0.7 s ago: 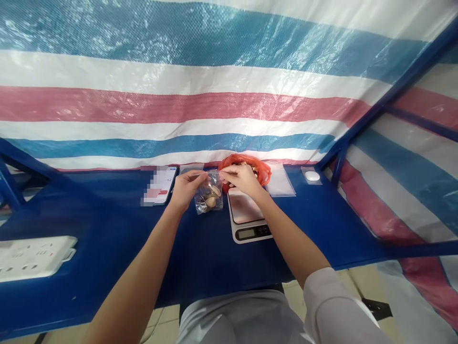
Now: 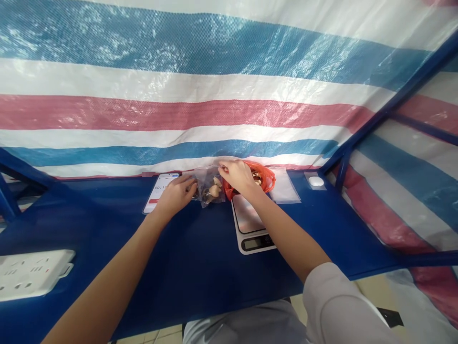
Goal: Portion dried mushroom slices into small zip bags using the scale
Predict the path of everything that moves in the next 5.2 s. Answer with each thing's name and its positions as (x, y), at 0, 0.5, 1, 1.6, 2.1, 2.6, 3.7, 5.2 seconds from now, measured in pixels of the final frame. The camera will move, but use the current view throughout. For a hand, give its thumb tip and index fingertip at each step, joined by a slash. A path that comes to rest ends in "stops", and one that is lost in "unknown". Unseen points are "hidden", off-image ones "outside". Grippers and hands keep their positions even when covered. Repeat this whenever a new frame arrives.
empty clear zip bag: (285, 186) (285, 186) (285, 186) (285, 186) (285, 186) (285, 186) (285, 183) (266, 201)
left hand: (196, 184)/(200, 182) (201, 193)/(205, 188) (200, 193)/(205, 187) (220, 196)/(222, 187) (230, 211)/(229, 201) (232, 215)/(230, 200) (232, 215)/(230, 201) (259, 194)/(256, 188)
right hand: (222, 168)/(219, 165) (210, 195)/(207, 186) (213, 194)/(210, 182) (241, 197)/(237, 186) (279, 201)/(276, 192) (277, 202)/(275, 192) (279, 195)/(275, 191) (279, 188)/(272, 186)

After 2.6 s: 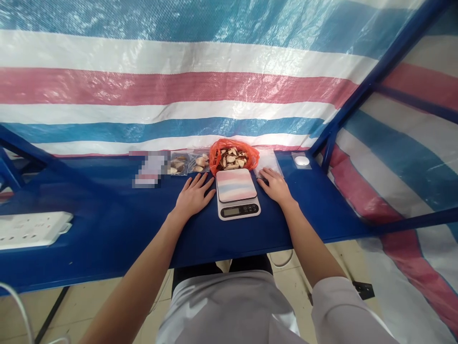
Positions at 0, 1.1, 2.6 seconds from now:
empty clear zip bag: (268, 161) (267, 162) (238, 172)
left hand: (213, 190)/(213, 178) (213, 190)/(213, 179) (231, 165)/(232, 162)
right hand: (259, 180)/(258, 171) (261, 173)/(258, 170) (248, 158)/(244, 158)

